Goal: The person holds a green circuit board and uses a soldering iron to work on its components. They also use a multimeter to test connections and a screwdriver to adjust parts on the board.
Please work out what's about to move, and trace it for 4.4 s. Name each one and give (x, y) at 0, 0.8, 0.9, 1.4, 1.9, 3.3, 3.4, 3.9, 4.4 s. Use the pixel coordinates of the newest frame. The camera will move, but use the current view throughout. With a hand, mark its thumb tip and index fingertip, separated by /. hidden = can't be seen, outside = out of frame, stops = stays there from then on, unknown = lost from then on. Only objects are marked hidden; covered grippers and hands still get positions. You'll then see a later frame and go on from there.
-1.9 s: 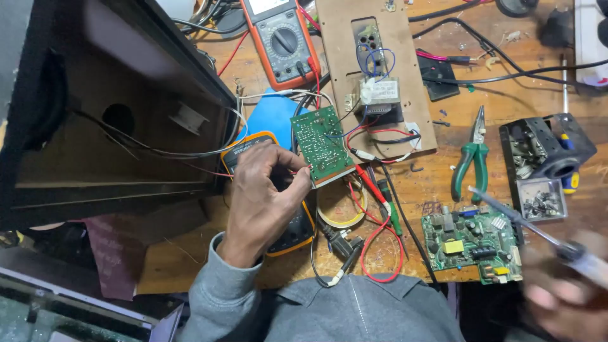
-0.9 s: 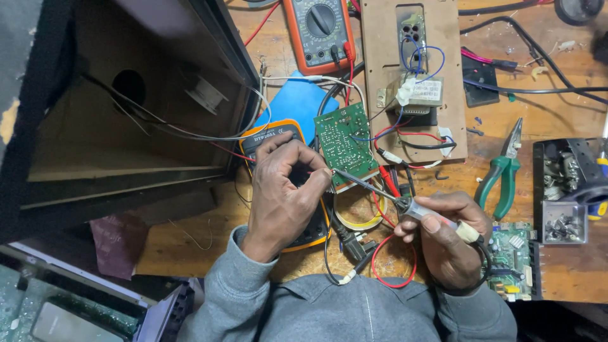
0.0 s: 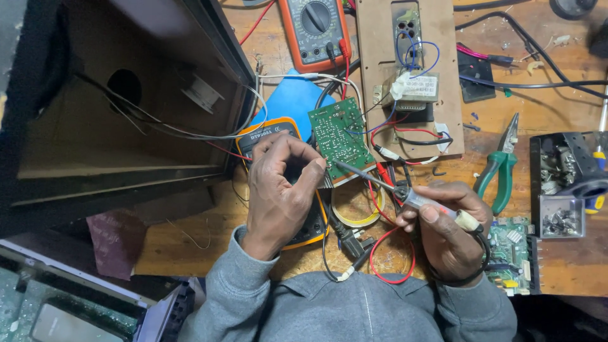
soldering iron: (407, 196) (402, 198) (402, 197) (427, 197) outside hidden hidden hidden hidden
green circuit board with heat sink: (341, 138) (341, 138) (339, 136) (331, 131) (329, 133) (336, 129) stops
thin red and black wire: (234, 154) (231, 155) (230, 155) (231, 159) (238, 166) (271, 183) stops
left hand: (320, 164)/(318, 164) (321, 162)/(317, 159) (320, 161)/(317, 158) (315, 159)/(311, 158) (319, 174)/(313, 174) (187, 299)/(177, 272) (127, 324)/(106, 312) outside (140, 335)/outside
right hand: (427, 214)/(420, 191) (422, 218)/(415, 193) (421, 217)/(416, 193) (449, 216)/(446, 195) outside (583, 230)/(575, 237) (545, 212)/(531, 221) (432, 214)/(430, 203) (448, 189)/(449, 190)

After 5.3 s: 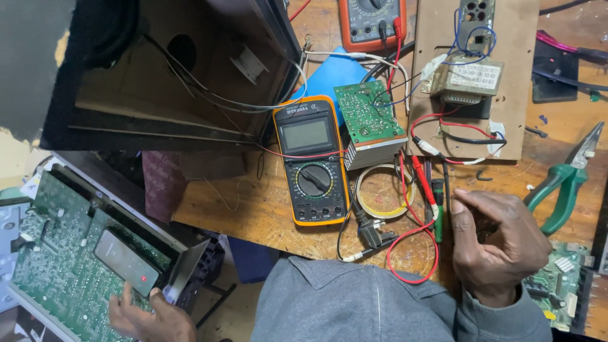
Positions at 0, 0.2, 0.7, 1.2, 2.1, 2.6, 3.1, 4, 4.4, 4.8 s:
left hand: (152, 290)/(129, 286) (156, 284)/(139, 286) (168, 279)/(147, 275) (157, 287)/(135, 284) (137, 272)/(113, 268) (138, 274)/(107, 275) (141, 297)/(138, 293) (149, 295)/(136, 288) (150, 294)/(134, 290) (175, 266)/(149, 257)

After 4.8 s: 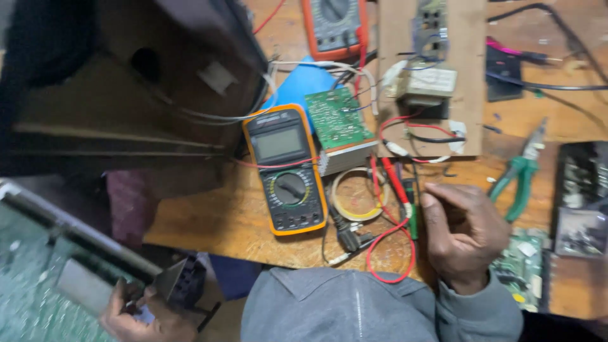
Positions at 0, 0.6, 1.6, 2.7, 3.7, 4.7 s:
green circuit board with heat sink: (339, 120) (339, 120) (364, 142) (353, 141) stops
left hand: (146, 289)/(117, 283) (340, 175)/(335, 158) (326, 168)/(310, 130) (331, 155)/(317, 128) (328, 154)/(317, 128) (321, 153)/(315, 128)
right hand: (430, 191)/(432, 186) (466, 203)/(462, 201) (374, 177)/(385, 146) (365, 122)/(363, 110) (341, 141)/(353, 133) (364, 143)/(375, 129)

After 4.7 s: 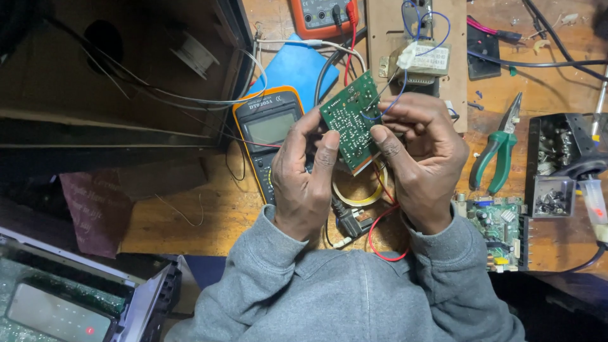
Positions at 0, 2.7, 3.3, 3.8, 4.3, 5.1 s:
soldering iron: (591, 188) hidden hidden (523, 216) (435, 236) (457, 183)
piece of sandpaper: (169, 178) (169, 178) (169, 178) (174, 195) (332, 212) (142, 184)
left hand: (332, 139)/(320, 112) (284, 167)/(290, 137) (153, 210)/(123, 170) (180, 225)/(142, 203) (329, 249)/(327, 246) (164, 209)/(135, 165)

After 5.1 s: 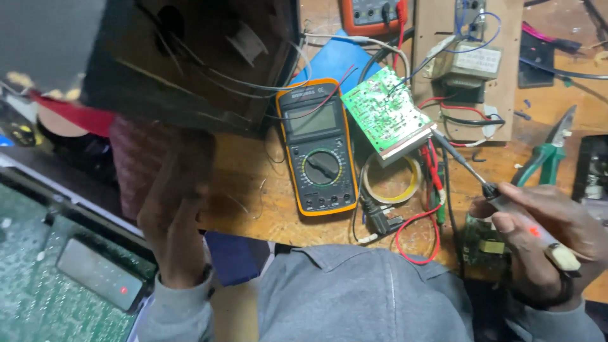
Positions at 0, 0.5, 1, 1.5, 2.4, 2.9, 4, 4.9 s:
soldering iron: (494, 195) (494, 199) (507, 190) (446, 203) (442, 114) (473, 128) (487, 177) (480, 172)
green circuit board with heat sink: (387, 111) (387, 111) (387, 111) (387, 111) (380, 109) (396, 100) (394, 110) (390, 113)
piece of sandpaper: (195, 157) (228, 167) (254, 162) stops
short piece of solder wire: hidden hidden (267, 184) (398, 231) (361, 173) (391, 134) (381, 135) (384, 133)
left hand: (203, 186)/(182, 143) (259, 191)/(242, 193) (261, 188)/(260, 191) (392, 232)/(389, 229) (346, 179)/(344, 188) (374, 144)/(372, 141) (369, 140)/(365, 142) (372, 139)/(367, 144)
right hand: (501, 217)/(507, 186) (503, 220)/(511, 190) (530, 227)/(526, 181) (405, 240)/(432, 214) (369, 151)/(417, 121) (383, 160)/(453, 129) (518, 191)/(508, 172) (496, 181)/(502, 164)

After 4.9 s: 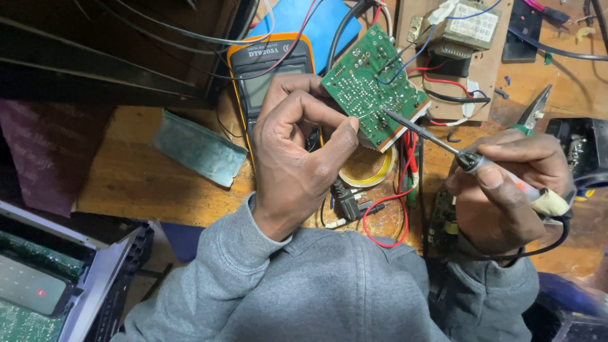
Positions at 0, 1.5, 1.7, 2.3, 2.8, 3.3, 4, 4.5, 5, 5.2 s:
soldering iron: (469, 162) (465, 158) (466, 158) (473, 156) (468, 157) (466, 156) (460, 162) stops
right hand: (488, 175)/(493, 155) (478, 179)/(490, 156) (479, 176)/(489, 154) (486, 181)/(497, 152) (483, 181)/(493, 154) (482, 181)/(492, 154) (477, 178)/(489, 155) (474, 177)/(485, 155) stops

